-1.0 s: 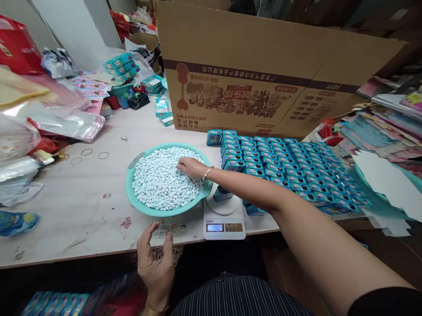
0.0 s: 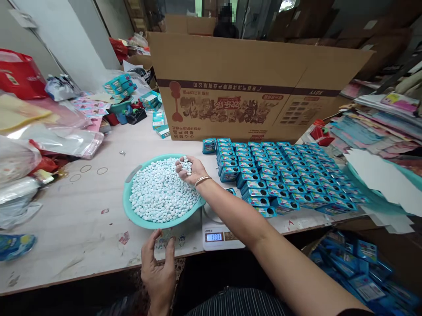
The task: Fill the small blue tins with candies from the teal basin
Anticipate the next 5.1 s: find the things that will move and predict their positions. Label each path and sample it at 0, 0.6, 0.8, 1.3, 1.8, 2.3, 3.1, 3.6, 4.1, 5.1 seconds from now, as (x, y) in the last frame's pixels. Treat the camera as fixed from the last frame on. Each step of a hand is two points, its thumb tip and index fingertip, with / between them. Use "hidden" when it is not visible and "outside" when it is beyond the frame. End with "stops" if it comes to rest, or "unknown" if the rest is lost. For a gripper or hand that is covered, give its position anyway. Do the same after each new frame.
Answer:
small blue tin: (230, 192) (230, 194) (228, 191) (230, 194) (225, 198) stops
handful of pale candies: (186, 166) (242, 178) (240, 180) (245, 175) (268, 172) (268, 178) (251, 180) (257, 180) hidden hidden
left hand: (170, 240)/(159, 230) (231, 198)/(231, 185) (230, 197)/(231, 187) (233, 199)/(232, 187) (207, 194)/(202, 182) (218, 197)/(221, 189) (223, 194)/(224, 195) (222, 176)/(225, 173) (215, 172)/(217, 166) (230, 188)/(231, 190)
right hand: (182, 158)/(184, 159) (242, 164)/(241, 171) (243, 166)/(239, 173) (244, 167)/(245, 173) (265, 170)/(270, 173) (267, 171)/(269, 174) (248, 167)/(250, 174) (254, 168)/(256, 176) (265, 169)/(265, 175) (258, 173)/(256, 180)

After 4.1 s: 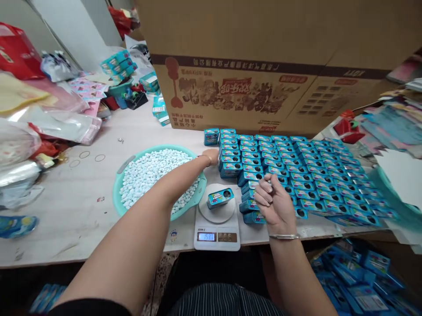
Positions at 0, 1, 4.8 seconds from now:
left hand: (215, 166)/(218, 160) (226, 190)/(227, 192) unknown
right hand: (270, 171)/(268, 179) (260, 177)/(257, 184) unknown

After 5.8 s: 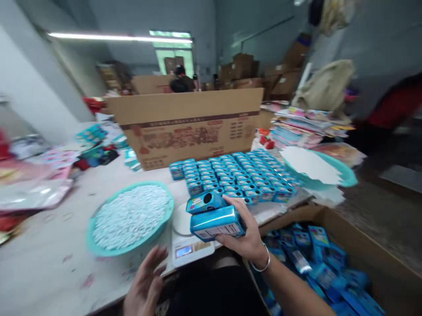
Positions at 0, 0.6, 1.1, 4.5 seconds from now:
small blue tin: (206, 202) (125, 230) (118, 206) (124, 200)
small blue tin: (217, 224) (151, 226) (116, 222) (127, 207)
left hand: (158, 267)/(155, 239) (131, 230)/(115, 224) (128, 231)/(111, 194) (131, 202)/(120, 194)
right hand: (216, 238)/(223, 200) (147, 223)/(152, 217) (122, 197)/(105, 215) (114, 178)/(117, 185)

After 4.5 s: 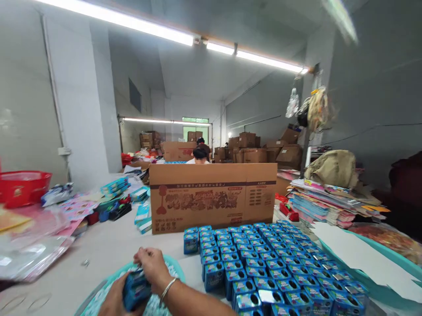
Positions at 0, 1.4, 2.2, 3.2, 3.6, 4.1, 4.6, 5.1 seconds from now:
small blue tin: (137, 281) (135, 290) (136, 279) (129, 271) (136, 273) (133, 273) (124, 276) (126, 277)
small blue tin: (137, 295) (131, 304) (135, 291) (130, 284) (135, 286) (134, 287) (126, 297) (128, 299)
left hand: (145, 288)/(134, 271) (127, 312)/(132, 283) (139, 294)/(131, 271) (135, 291)/(128, 269) (137, 294)/(133, 268) (140, 292)/(128, 270) (137, 293)/(123, 273) (135, 300)/(119, 278)
right hand: (138, 246)/(139, 256) (142, 265)/(142, 268) (144, 244)/(149, 248) (142, 244)/(144, 249) (139, 241)/(142, 248) (146, 242)/(150, 246) (145, 246)/(150, 248) (138, 250)/(144, 253)

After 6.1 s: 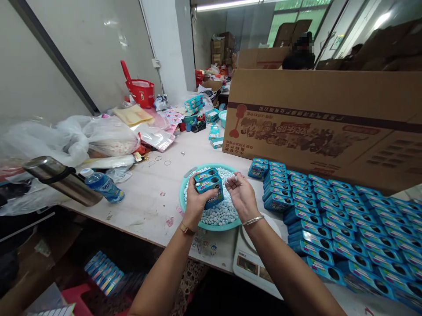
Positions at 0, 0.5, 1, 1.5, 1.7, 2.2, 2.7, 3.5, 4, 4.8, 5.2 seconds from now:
small blue tin: (206, 176) (211, 194) (218, 228) (241, 240) (262, 228) (261, 226) (255, 234) (255, 234) (262, 230) (266, 224) (267, 226)
small blue tin: (210, 190) (211, 207) (219, 246) (246, 260) (273, 246) (265, 241) (182, 247) (180, 225) stops
handful of pale candies: hidden hidden hidden hidden hidden hidden hidden (229, 181) (288, 203) (296, 219) (300, 219)
left hand: (216, 188)/(202, 173) (216, 218)/(209, 187) (226, 264)/(225, 219) (249, 281)/(244, 228) (278, 259)/(265, 223) (267, 248)/(256, 212) (187, 244)/(174, 226) (184, 245)/(151, 237) (269, 239)/(267, 215) (278, 233)/(281, 220) (279, 236)/(281, 222)
right hand: (235, 171)/(236, 173) (224, 198)/(218, 178) (232, 283)/(218, 246) (285, 262)/(278, 228) (302, 244)/(292, 231) (306, 250)/(297, 240) (240, 203)/(239, 187) (226, 170)/(224, 174) (287, 185)/(286, 190) (298, 207)/(298, 211) (300, 204)/(302, 211)

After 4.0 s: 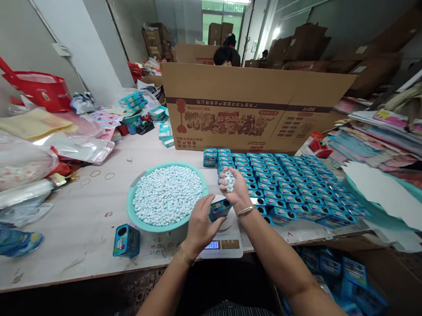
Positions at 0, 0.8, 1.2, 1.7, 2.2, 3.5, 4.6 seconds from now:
small blue tin: (220, 210) (223, 203) (224, 205) (223, 206) (219, 207) (202, 199) (166, 195)
handful of pale candies: (229, 180) (236, 191) (240, 190) (250, 188) (254, 189) (257, 191) (237, 190)
left hand: (221, 215)/(216, 196) (228, 207)/(230, 196) (230, 209)/(229, 197) (229, 210)/(231, 198) (221, 209)/(217, 194) (206, 201)/(205, 186) (169, 196)/(169, 181)
right hand: (226, 166)/(226, 170) (236, 181)/(237, 184) (239, 178)/(241, 183) (248, 178)/(251, 181) (251, 179)/(254, 182) (255, 182)/(259, 184) (233, 179)/(235, 184)

